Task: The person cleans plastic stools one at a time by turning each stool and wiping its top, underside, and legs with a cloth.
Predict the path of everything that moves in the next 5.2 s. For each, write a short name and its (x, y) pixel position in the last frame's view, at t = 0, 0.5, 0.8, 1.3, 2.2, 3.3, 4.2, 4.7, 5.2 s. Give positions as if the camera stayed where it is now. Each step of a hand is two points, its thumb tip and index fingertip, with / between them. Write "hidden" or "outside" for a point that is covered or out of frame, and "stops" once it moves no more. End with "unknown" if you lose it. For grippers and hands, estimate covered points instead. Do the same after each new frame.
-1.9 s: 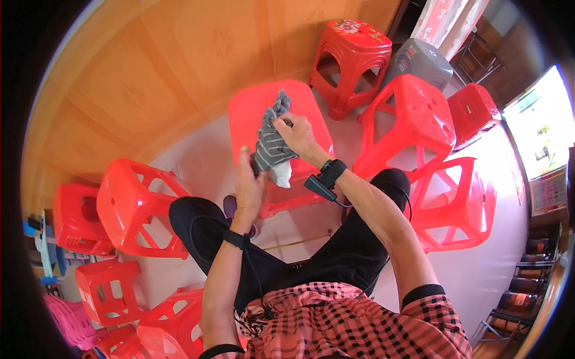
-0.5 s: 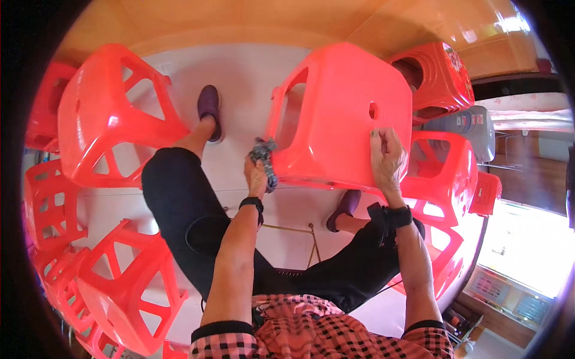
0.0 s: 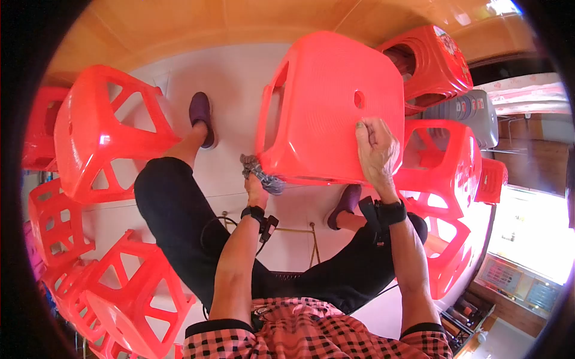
gray striped cloth: (261, 173) (276, 139) (274, 144) (296, 46) (286, 180) (270, 169) (279, 180) (283, 177) (372, 212)
red plastic stool: (331, 112) (333, 113) (328, 108) (332, 103) (336, 142) (339, 145) (341, 141) (355, 148) (355, 164)
left hand: (251, 165)/(256, 162) (267, 136)/(271, 127) (265, 133)/(267, 119) (294, 29)/(293, 29) (279, 165)/(275, 158) (257, 158)/(255, 164) (270, 175)/(271, 176) (285, 161)/(283, 158) (385, 201)/(379, 186)
right hand: (360, 123)/(363, 125) (360, 123)/(365, 124) (359, 122)/(365, 124) (358, 116)/(364, 116) (382, 158)/(384, 159) (382, 157)/(384, 158) (382, 154)/(386, 157) (380, 159)/(387, 156) (343, 229)/(392, 177)

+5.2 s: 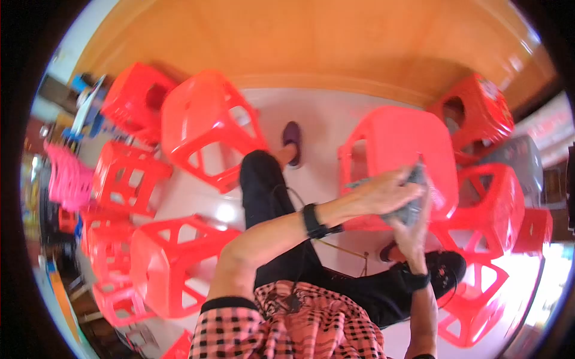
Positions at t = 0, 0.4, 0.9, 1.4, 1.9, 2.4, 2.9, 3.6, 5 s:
gray striped cloth: (409, 199) (405, 235) (410, 227) (457, 186) (426, 168) (408, 169) (389, 107) (355, 179) (342, 184)
red plastic stool: (398, 162) (393, 167) (391, 165) (400, 154) (424, 167) (419, 157) (404, 152) stops
left hand: (416, 187)/(415, 182) (422, 110)/(409, 99) (393, 112)/(383, 106) (373, 131)/(369, 117) (370, 135)/(370, 138) (413, 182)/(417, 163) (390, 100)/(387, 96) (353, 167)/(354, 162) (338, 170)/(340, 178)
right hand: (388, 213)/(423, 175) (426, 238)/(427, 229) (432, 218)/(433, 209) (458, 170)/(464, 166) (398, 158)/(421, 142) (449, 154)/(455, 152) (445, 155)/(449, 153) stops

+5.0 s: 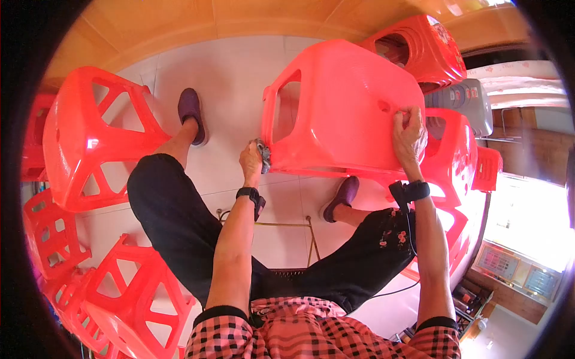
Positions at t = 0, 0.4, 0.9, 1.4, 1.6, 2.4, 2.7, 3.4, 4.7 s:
gray striped cloth: (263, 155) (288, 144) (293, 139) (288, 124) (301, 184) (282, 125) (269, 125) (273, 138) (325, 175)
red plastic stool: (341, 112) (350, 115) (349, 113) (353, 123) (350, 150) (349, 164) (347, 165) (354, 160) (367, 157)
left hand: (255, 139)/(259, 148) (279, 131)/(282, 134) (305, 162)/(284, 141) (289, 122)/(283, 115) (307, 173)/(307, 166) (283, 111)/(279, 104) (272, 112)/(272, 112) (273, 122)/(270, 124) (335, 168)/(327, 167)
right hand: (399, 111)/(404, 109) (400, 111)/(405, 109) (400, 109)/(406, 108) (401, 132)/(407, 128) (405, 150)/(410, 143) (413, 155)/(415, 154) (416, 155)/(416, 154) (415, 152)/(417, 151) (418, 146)/(421, 147)

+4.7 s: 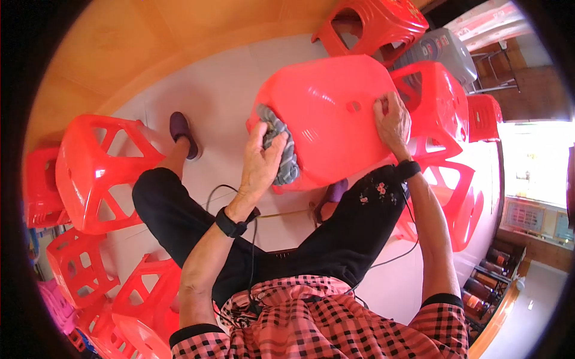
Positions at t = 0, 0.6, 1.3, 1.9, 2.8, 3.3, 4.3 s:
gray striped cloth: (280, 146) (259, 156) (262, 166) (239, 112) (269, 192) (261, 159) (352, 107)
red plastic stool: (323, 121) (321, 123) (320, 127) (321, 130) (327, 122) (347, 118) (343, 122)
left hand: (286, 137)/(281, 139) (244, 141)/(243, 144) (257, 159)/(256, 159) (237, 114)/(237, 115) (268, 175)/(269, 177) (257, 141)/(261, 143) (315, 129)/(316, 115)
right hand: (378, 99)/(383, 99) (378, 99)/(382, 98) (378, 101)/(381, 99) (378, 101)/(380, 100) (378, 100)/(383, 99) (383, 100)/(388, 99) (347, 119)/(363, 91)

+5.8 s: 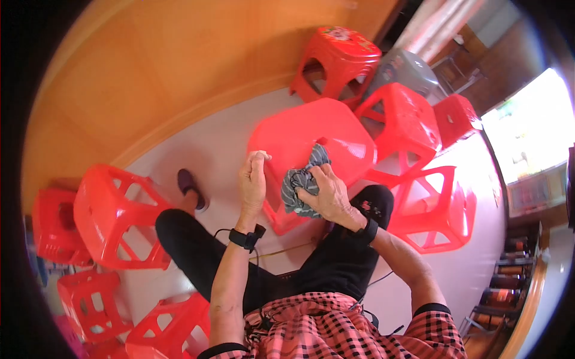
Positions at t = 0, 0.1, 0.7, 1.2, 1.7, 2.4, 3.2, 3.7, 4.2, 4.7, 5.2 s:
gray striped cloth: (303, 184) (285, 176) (331, 106) (380, 141) (352, 131) (302, 109) (308, 108) (287, 104) (200, 107) (145, 178) (154, 190)
red plastic stool: (310, 157) (307, 157) (295, 160) (300, 157) (277, 150) (246, 133) (247, 131) (232, 131) (174, 136) (148, 147) (148, 147)
red plastic stool: (121, 217) (121, 217) (121, 217) (121, 217) (121, 217) (119, 217) (131, 232) (137, 250) (142, 266) (155, 259) (150, 256)
left hand: (263, 156)/(269, 157) (244, 162)/(253, 162) (285, 164)/(255, 163) (280, 157)/(262, 157) (237, 112)/(215, 105) (114, 226)/(130, 227) (128, 268)/(134, 256) (145, 297)/(149, 281) (160, 312)/(159, 295) (193, 304)/(201, 299) (203, 286)/(196, 276)
right hand: (304, 185)/(316, 167) (284, 178)/(291, 159) (330, 99)/(339, 95) (382, 137)/(379, 134) (350, 128)/(350, 126) (296, 108)/(304, 106) (302, 108)/(311, 106) (277, 103)/(294, 101) (195, 109)/(202, 99) (145, 166)/(142, 178) (151, 184)/(144, 199)

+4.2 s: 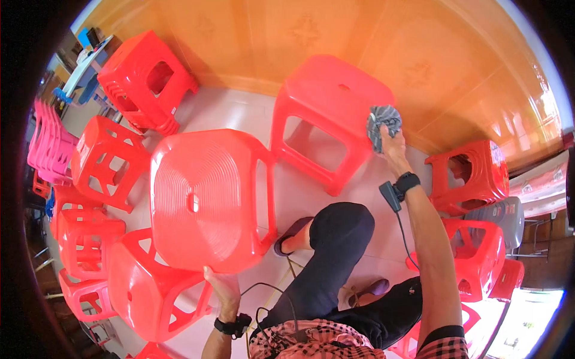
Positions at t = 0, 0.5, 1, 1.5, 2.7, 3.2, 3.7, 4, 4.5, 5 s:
gray striped cloth: (384, 126) (308, 145) (304, 162) (265, 167) (541, 270) (472, 231) (450, 234) (454, 241) (451, 221) (445, 213)
red plastic stool: (331, 117) (302, 104) (302, 104) (302, 104) (302, 104) (302, 104) (302, 104) (302, 104) (302, 104) (299, 109)
red plastic stool: (211, 199) (228, 203) (235, 201) (199, 227) (469, 171) (408, 200) (398, 207) (401, 210) (413, 217) (413, 217)
left hand: (201, 264)/(209, 243) (236, 274)/(246, 275) (272, 277)/(269, 261) (269, 306)/(268, 298) (392, 267)/(402, 255) (407, 269)/(402, 250) (405, 270)/(396, 259) (408, 265)/(402, 261) (417, 256)/(402, 255) (307, 141)/(301, 147)
right hand: (381, 124)/(389, 120) (320, 137)/(301, 140) (309, 155)/(282, 157) (278, 167)/(245, 170) (539, 279)/(547, 246) (475, 233)/(471, 214) (453, 233)/(447, 221) (463, 241)/(451, 240) (449, 225)/(460, 220) (438, 214)/(457, 205)

